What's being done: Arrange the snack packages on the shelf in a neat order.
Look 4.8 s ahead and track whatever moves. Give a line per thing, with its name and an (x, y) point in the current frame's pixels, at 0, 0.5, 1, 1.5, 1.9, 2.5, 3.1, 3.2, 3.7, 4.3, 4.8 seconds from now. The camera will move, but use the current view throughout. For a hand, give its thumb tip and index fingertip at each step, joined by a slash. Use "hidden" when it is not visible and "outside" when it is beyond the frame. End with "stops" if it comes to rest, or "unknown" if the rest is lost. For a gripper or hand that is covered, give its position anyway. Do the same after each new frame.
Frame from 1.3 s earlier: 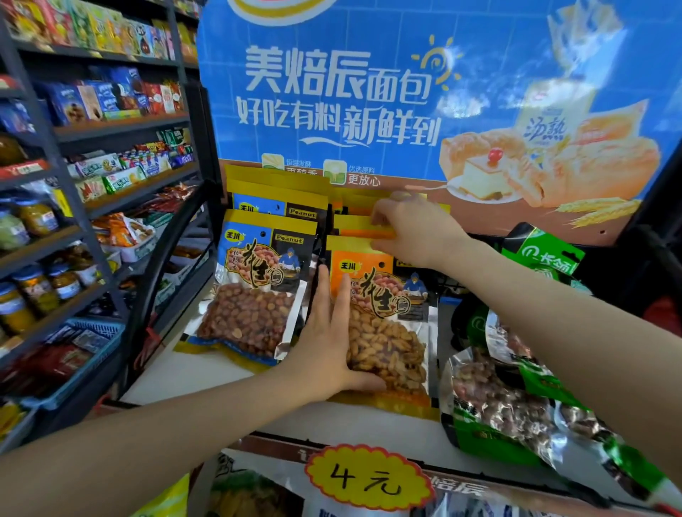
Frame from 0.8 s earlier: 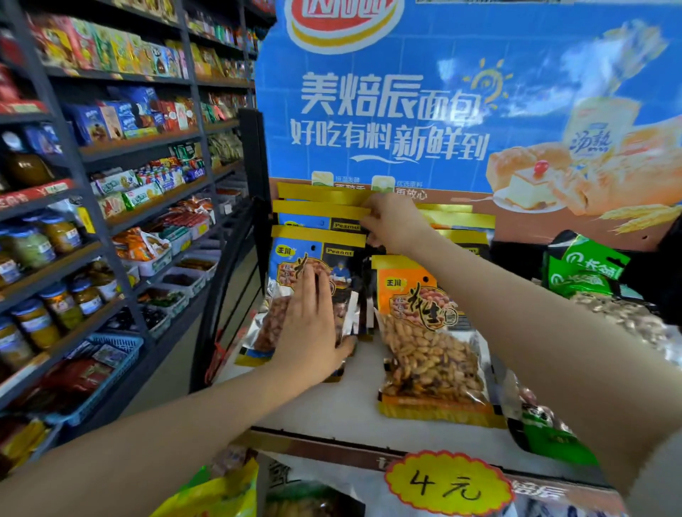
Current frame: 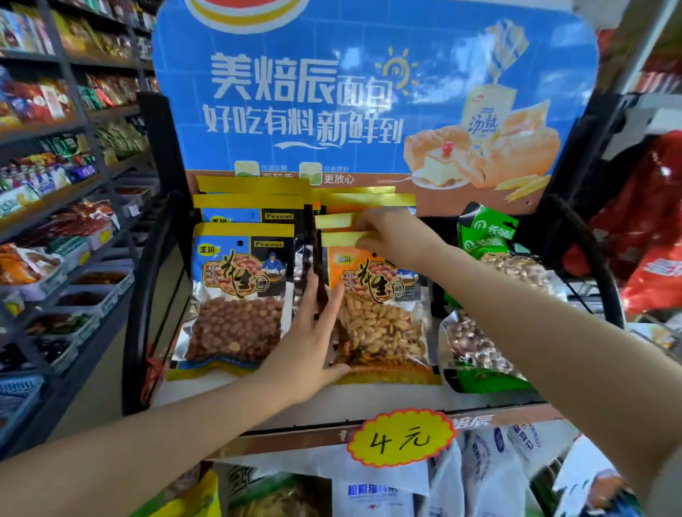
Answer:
green and clear peanut packet: (511, 269) (512, 281) (540, 296) (611, 249) (579, 288) (576, 313) (666, 286) (645, 298) (587, 311) (582, 298) (600, 311)
green and clear peanut packet: hidden (586, 344) (586, 344) (586, 344) (513, 296) (499, 302) (571, 260) (550, 282) (510, 289) (505, 285) (519, 293)
green and clear peanut packet: (477, 346) (477, 346) (475, 350) (501, 336) (501, 336) (447, 328) (512, 251) (501, 251) (500, 244) (490, 212) (483, 223)
orange and gold peanut packet: (378, 309) (397, 318) stops
left hand: (356, 363)/(339, 276) (464, 337)/(450, 298) (458, 316)/(454, 303) (491, 261)/(454, 278) (485, 221)/(481, 229) (449, 269)/(439, 249) (487, 227)/(481, 230) (489, 237)/(480, 229) (487, 235)/(485, 241) (464, 198)/(471, 195) (453, 255)/(446, 238)
right hand: (359, 237)/(358, 224) (494, 243)/(499, 240) (501, 252)/(482, 234) (596, 193)/(592, 182) (549, 244)/(542, 235) (520, 235)/(528, 249) (611, 179)/(615, 208) (566, 208)/(600, 230) (528, 229)/(544, 245) (511, 219)/(534, 234) (526, 226)/(550, 242)

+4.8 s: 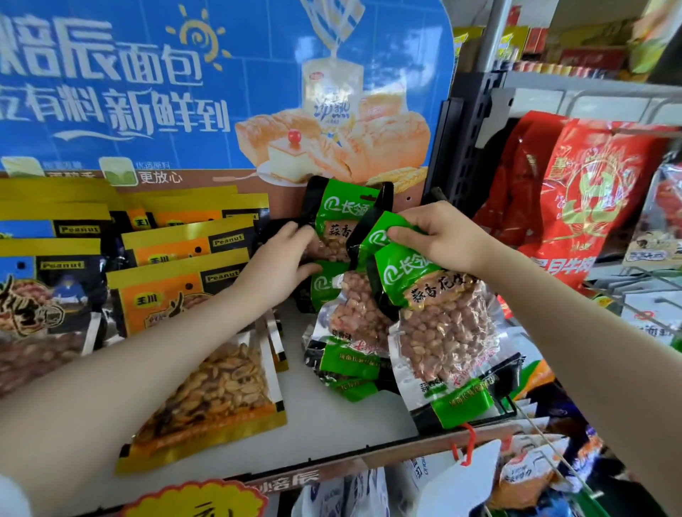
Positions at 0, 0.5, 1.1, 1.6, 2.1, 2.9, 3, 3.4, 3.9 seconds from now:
green and clear peanut packet: (442, 330) (448, 328) (406, 327) (391, 324) (386, 356) (391, 355) (393, 355) stops
green and clear peanut packet: (359, 312) (361, 309) (328, 321) (320, 320) (323, 324) (338, 308) stops
green and clear peanut packet: (339, 226) (351, 239) (335, 193) (332, 195) (332, 195) (338, 201) (337, 200) (337, 198) (343, 201)
left hand: (320, 263)/(314, 244) (338, 265)/(320, 259) (315, 213)/(293, 234) (320, 336)/(314, 316) (365, 385)/(328, 344) (381, 401)/(309, 298) (382, 402)/(318, 299) (374, 393)/(321, 307) (374, 404)/(324, 350)
right hand: (387, 227)/(416, 245) (389, 230)/(418, 244) (337, 241)/(363, 249) (354, 215)/(372, 227) (336, 250)/(336, 250) (368, 219)/(352, 203) (381, 210)/(350, 194) (364, 213)/(358, 192) (362, 277)/(361, 270)

